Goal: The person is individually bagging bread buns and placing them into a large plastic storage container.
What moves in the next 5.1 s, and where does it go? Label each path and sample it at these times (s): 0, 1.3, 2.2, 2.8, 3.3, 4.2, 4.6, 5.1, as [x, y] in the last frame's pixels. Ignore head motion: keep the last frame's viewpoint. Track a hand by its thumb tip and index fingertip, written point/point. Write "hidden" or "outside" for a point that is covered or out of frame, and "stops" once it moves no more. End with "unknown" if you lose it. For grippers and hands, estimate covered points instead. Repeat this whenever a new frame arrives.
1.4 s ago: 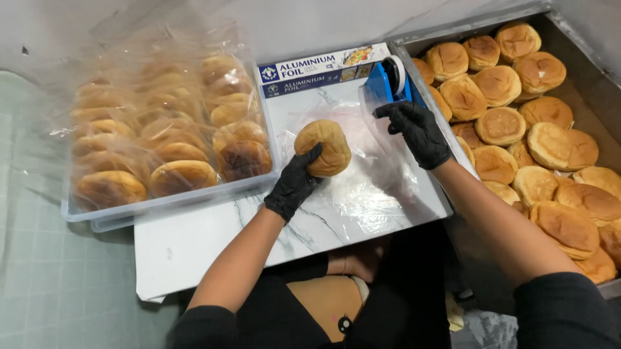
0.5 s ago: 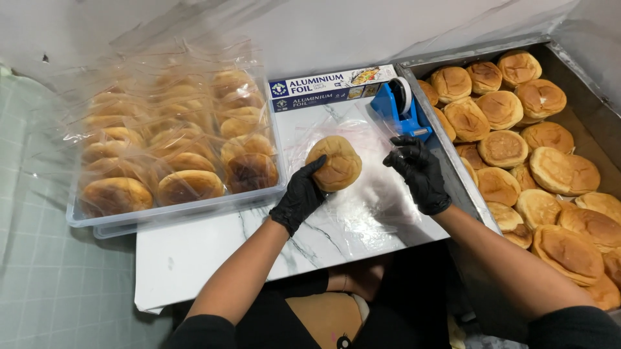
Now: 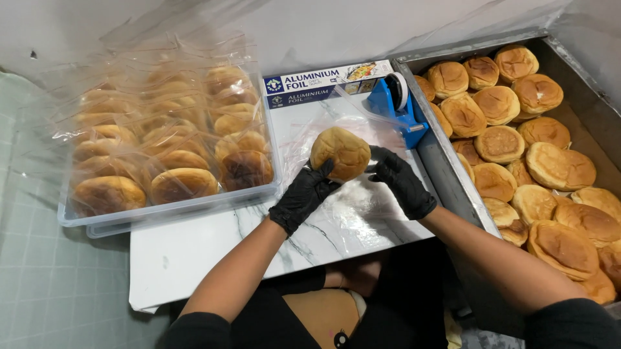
pale golden bun in a clear bag: [341, 154] [361, 177] [351, 163] [342, 153] [351, 161] [386, 130] [343, 76] [290, 64]
left hand: [337, 158]/[336, 147] [335, 155]/[339, 147] [348, 166]/[343, 150] [340, 158]/[334, 144] [347, 169]/[341, 150] [330, 167]/[336, 171] [325, 161]/[326, 167] [307, 151]/[318, 165]
right hand: [371, 161]/[365, 148] [378, 146]/[372, 145] [375, 156]/[377, 150] [371, 157]/[374, 161] [371, 161]/[367, 146] [388, 135]/[396, 120] [344, 77]/[350, 68] [291, 63]/[296, 52]

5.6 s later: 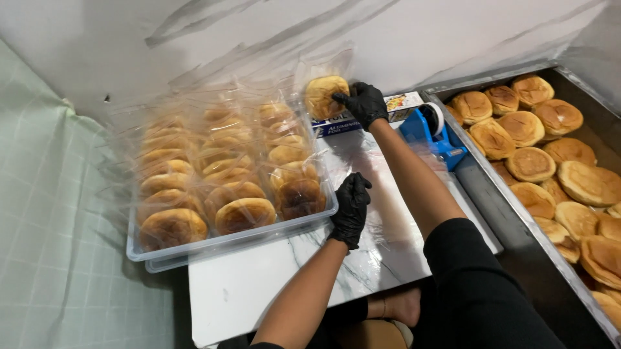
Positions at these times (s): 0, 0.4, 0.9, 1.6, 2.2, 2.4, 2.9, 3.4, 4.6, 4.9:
pale golden bun in a clear bag: [327, 97] [337, 138] stops
round flat-topped bun: [531, 164] [531, 164] [531, 164] [531, 164] [526, 157] [535, 153] [529, 161] [540, 157] [511, 166] [501, 165]
left hand: [357, 176]/[368, 187] [360, 177]/[367, 177] [366, 180]/[366, 168] [376, 182]/[382, 178] [386, 184]/[390, 177] [384, 184]/[390, 178] [384, 184]/[390, 178] [384, 184]/[388, 178] [382, 185]/[386, 181] [382, 186]/[386, 182]
right hand: [330, 95]/[348, 91] [365, 109]/[377, 94] [521, 144]/[523, 126] [553, 178]/[588, 163] [526, 173]/[521, 143] [546, 152]/[541, 147] [530, 169]/[533, 143] [550, 163]/[559, 149] [516, 182]/[513, 156] [502, 174]/[505, 150]

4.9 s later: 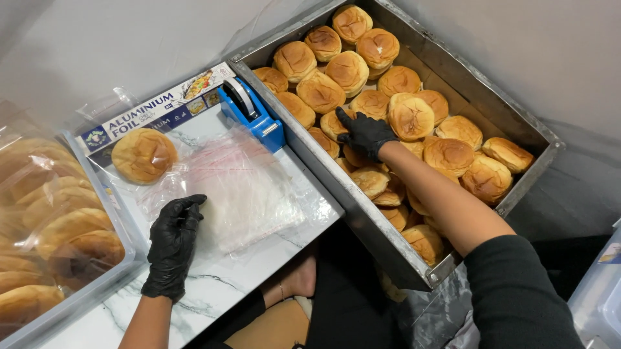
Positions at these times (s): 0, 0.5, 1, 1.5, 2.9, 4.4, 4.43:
pale yellow bun: [410, 116] [407, 115] [367, 96] [359, 99] [368, 107] stops
left hand: [195, 205]/[199, 198] [195, 206]/[199, 199] [196, 207]/[200, 201] [197, 207]/[200, 200] [198, 208]/[202, 201] [182, 208]/[186, 197] [186, 210]/[188, 197]
right hand: [338, 135]/[337, 107] [398, 109]/[419, 77] [376, 103]/[394, 74] [363, 124]/[360, 84] [427, 98]/[444, 87] [364, 180]/[362, 155] [366, 176]/[365, 151]

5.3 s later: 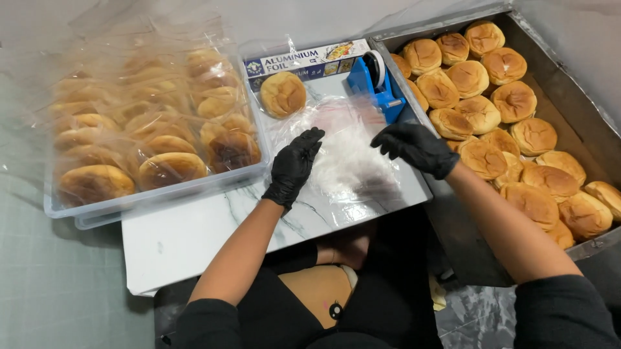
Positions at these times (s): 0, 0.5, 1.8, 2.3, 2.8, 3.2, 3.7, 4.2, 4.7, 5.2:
clear plastic zip bag: hidden [346, 147] [342, 163] [344, 164] [348, 161] [332, 141] [343, 127] [339, 143] [347, 163] [360, 176]
left hand: [320, 146]/[324, 133] [337, 147]/[332, 115] [326, 138]/[325, 137] [331, 143]/[327, 125] [334, 154]/[329, 145] [311, 134]/[305, 141] [317, 130]/[294, 109] [326, 139]/[313, 126] [327, 137]/[327, 134] [323, 140]/[326, 136]
right hand: [379, 134]/[373, 139] [351, 123]/[350, 122] [351, 132]/[349, 132] [352, 126]/[353, 128] [355, 125]/[354, 122] [341, 148]/[347, 119] [361, 124]/[360, 104] [353, 126]/[351, 116] [356, 129]/[360, 126] [363, 129]/[366, 134]

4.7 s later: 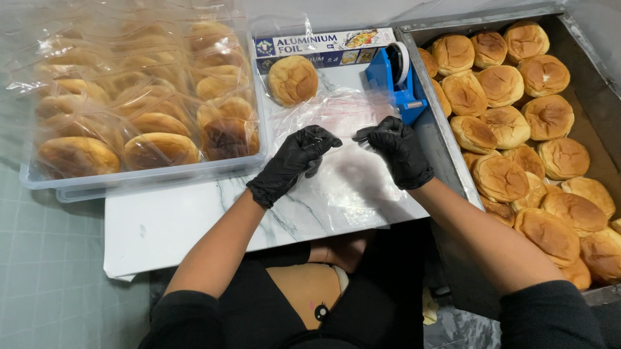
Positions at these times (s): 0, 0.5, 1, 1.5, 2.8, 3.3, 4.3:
wrinkled golden-brown bun: [501, 178] [501, 178] [501, 178] [504, 179] [374, 130] [370, 137] [356, 170]
clear plastic zip bag: [351, 173] [363, 189] [351, 170] [352, 164] [363, 192] [363, 192] [352, 195]
left hand: [333, 140]/[334, 136] [328, 143]/[332, 139] [321, 136]/[320, 139] [326, 144]/[324, 149] [341, 165]/[346, 167] [343, 166]/[344, 171] [332, 147]/[332, 152]
right hand: [367, 134]/[372, 132] [375, 135]/[378, 141] [381, 129]/[375, 135] [493, 176]/[502, 152] [385, 138]/[379, 117] [368, 171]/[374, 128] [367, 156]/[360, 132]

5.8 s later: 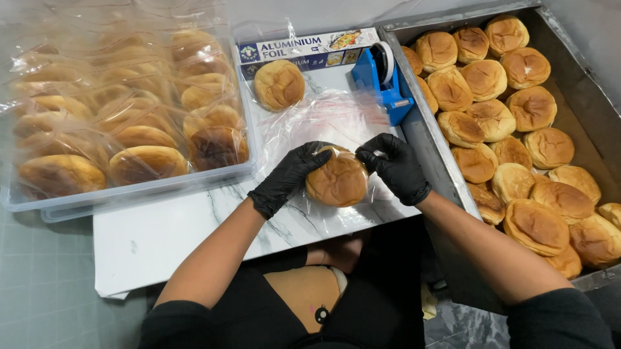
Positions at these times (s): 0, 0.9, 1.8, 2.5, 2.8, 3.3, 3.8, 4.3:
wrinkled golden-brown bun: [337, 176] [328, 188] [319, 175] [330, 167] [338, 166] [362, 154] [349, 163] [342, 148]
clear plastic zip bag: [337, 186] [329, 187] [324, 165] [331, 153] [340, 148] [363, 138] [352, 144] [343, 133]
left hand: [336, 153]/[338, 145] [325, 146]/[340, 144] [315, 132]/[326, 121] [301, 127]/[315, 115] [308, 131]/[315, 115] [329, 160]/[333, 146] [341, 169]/[338, 146] [334, 152]/[329, 135]
right hand: [355, 154]/[359, 147] [354, 160]/[351, 154] [361, 160]/[360, 136] [348, 146]/[342, 135] [360, 136]/[347, 137] [372, 129]/[365, 128] [408, 108]/[377, 103] [374, 131]/[377, 128]

